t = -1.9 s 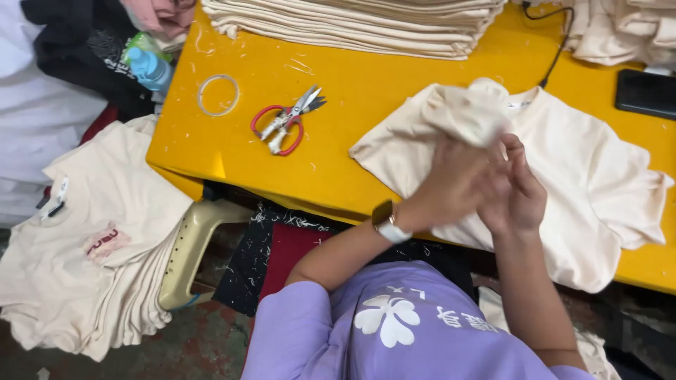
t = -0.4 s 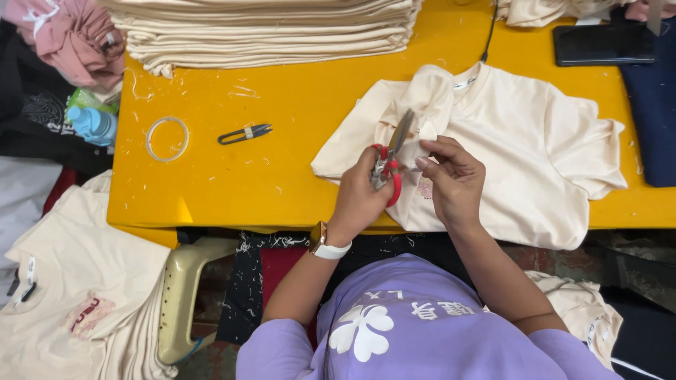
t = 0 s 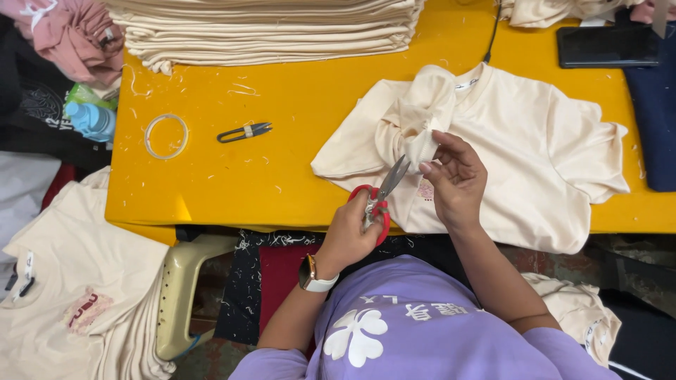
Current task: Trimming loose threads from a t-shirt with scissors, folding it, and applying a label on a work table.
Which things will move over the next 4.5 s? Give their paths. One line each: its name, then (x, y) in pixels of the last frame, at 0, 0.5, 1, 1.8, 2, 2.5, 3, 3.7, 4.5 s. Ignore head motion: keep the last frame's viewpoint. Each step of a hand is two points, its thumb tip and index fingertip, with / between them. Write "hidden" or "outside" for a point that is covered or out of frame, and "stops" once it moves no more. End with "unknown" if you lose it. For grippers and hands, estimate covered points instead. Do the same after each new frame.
red-handled scissors: (378, 198) (393, 196) (396, 195) (399, 196) (400, 199) stops
left hand: (382, 220)/(379, 205) (392, 222)/(390, 196) (391, 222)/(390, 195) (393, 220)/(395, 195) (391, 224)/(395, 201) stops
right hand: (422, 163)/(438, 134) (416, 174)/(433, 143) (417, 176)/(435, 143) (418, 179)/(436, 146) (426, 174)/(444, 141) (425, 170)/(449, 130) (427, 172)/(455, 131) (425, 176)/(453, 137) (427, 172)/(454, 137)

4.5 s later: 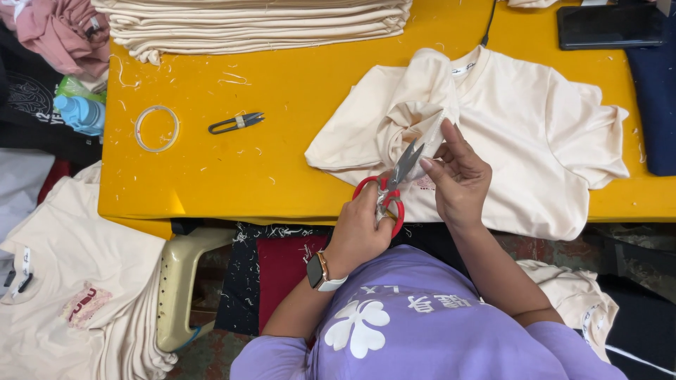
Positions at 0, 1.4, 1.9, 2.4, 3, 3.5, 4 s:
red-handled scissors: (389, 190) (392, 192) (396, 196) (398, 195) (399, 188) (373, 160) (394, 145)
left hand: (383, 220)/(384, 192) (382, 220)/(385, 192) (385, 222)/(391, 195) (388, 222)/(392, 195) (394, 220)/(397, 186) (404, 171)/(393, 150) (395, 164)/(393, 144)
right hand: (421, 162)/(449, 125) (420, 168)/(446, 130) (430, 166)/(441, 147) (423, 170)/(446, 129) (422, 171)/(445, 130) (419, 173)/(440, 127) (419, 169)/(436, 131)

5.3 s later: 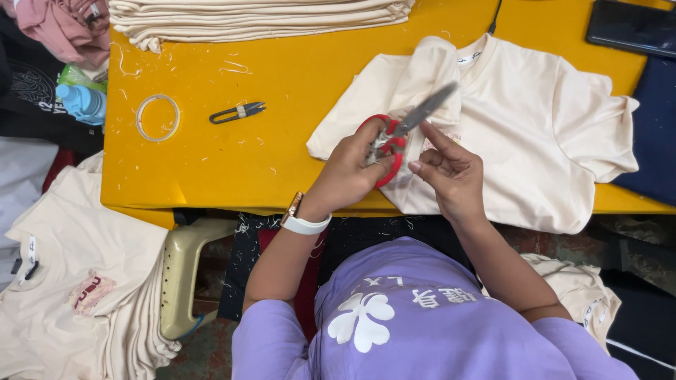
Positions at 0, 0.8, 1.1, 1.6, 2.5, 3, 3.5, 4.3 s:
red-handled scissors: (395, 137) (403, 141) (396, 140) (405, 143) (383, 144) (366, 154) (366, 172) (391, 151)
left hand: (396, 157)/(399, 130) (403, 162)/(401, 137) (401, 164)/(392, 134) (403, 163)/(401, 138) (388, 163)/(381, 142) (364, 172)/(360, 148) (347, 189)/(356, 169) (406, 167)/(395, 150)
right hand: (410, 167)/(426, 126) (410, 169)/(426, 127) (414, 169)/(431, 129) (413, 165)/(427, 127) (418, 159)/(431, 121) (423, 159)/(436, 118) (418, 162)/(433, 119) (425, 164)/(441, 126)

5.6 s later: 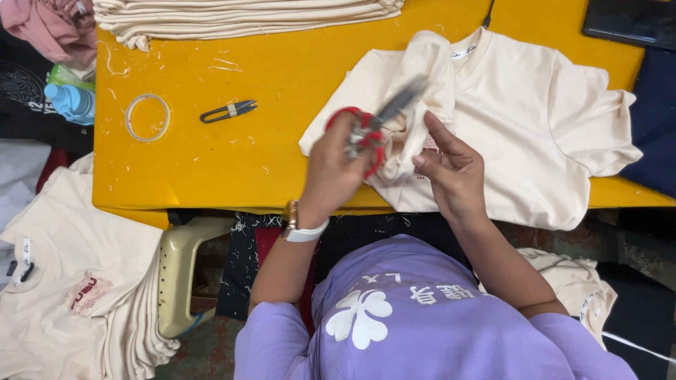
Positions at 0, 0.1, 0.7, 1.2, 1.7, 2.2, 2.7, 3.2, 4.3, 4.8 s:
cream t-shirt with red logo: (486, 125) (484, 124) (483, 124) (459, 125) (472, 130) (464, 200) (445, 88) (452, 88) (448, 87) (446, 88)
red-handled scissors: (370, 129) (322, 116) (215, 168) stops
small black thread snips: (229, 111) (229, 111) (229, 111) (229, 111) (229, 111) (229, 111) (229, 111) (229, 111) (225, 109) (367, 124)
left hand: (377, 152)/(366, 125) (334, 135)/(315, 113) (339, 180)/(301, 149) (304, 119)/(286, 99) (324, 126)/(327, 118) (209, 134)/(169, 113) (367, 166)/(370, 147) (330, 175)/(348, 154) (230, 114)/(218, 106) (372, 133)/(360, 115)
right hand: (416, 162)/(430, 122) (419, 157)/(430, 118) (413, 157)/(423, 117) (565, 199)/(577, 214) (633, 150)/(667, 132) outside (424, 192)/(423, 174) (540, 95)/(542, 104) (392, 120)/(390, 125) (392, 119)/(394, 121)

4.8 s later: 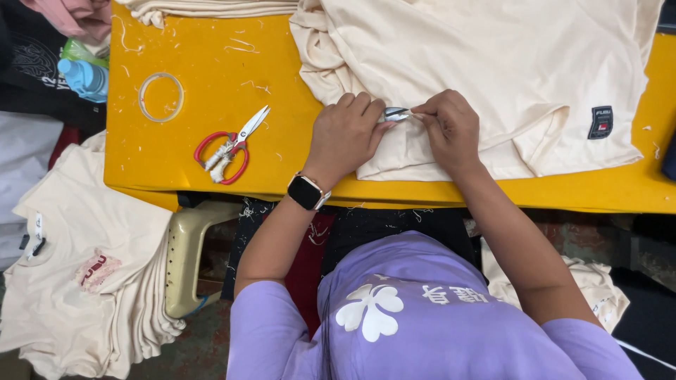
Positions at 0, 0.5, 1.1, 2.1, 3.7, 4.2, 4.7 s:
cream t-shirt with red logo: (475, 79) (475, 81) (477, 79) (461, 93) (464, 99) (478, 102) (478, 98)
small black thread snips: (389, 114) (278, 104) (265, 116) stops
left hand: (393, 124)/(382, 104) (282, 112)/(269, 103) (373, 150)/(361, 146) (234, 122)/(227, 100) (312, 164)/(355, 137) (330, 152)/(309, 130) (280, 133)/(266, 112)
right hand: (415, 109)/(417, 112) (422, 164)/(430, 151) (481, 134)/(510, 115) (662, 191)/(658, 166) unknown

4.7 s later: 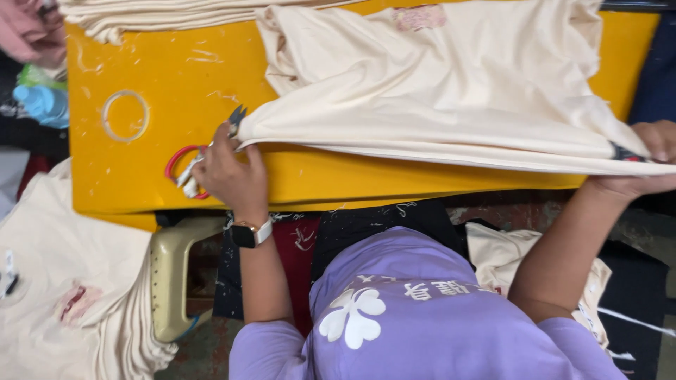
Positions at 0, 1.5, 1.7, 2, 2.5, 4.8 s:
cream t-shirt with red logo: (438, 90) (386, 82) (395, 78) (432, 67) (428, 66) (285, 109)
red-handled scissors: (196, 169) (196, 166) (165, 178) (204, 138) (387, 153) (371, 125)
left hand: (245, 144)/(227, 124) (214, 165)/(193, 163) (157, 172)/(169, 170) (229, 150)/(206, 139) (399, 159)/(383, 149) (393, 126)/(385, 100)
right hand: outside (433, 158)/(455, 104) (435, 149)/(460, 97) (431, 153)/(470, 97) (425, 158)/(462, 111) (359, 164)/(349, 114)

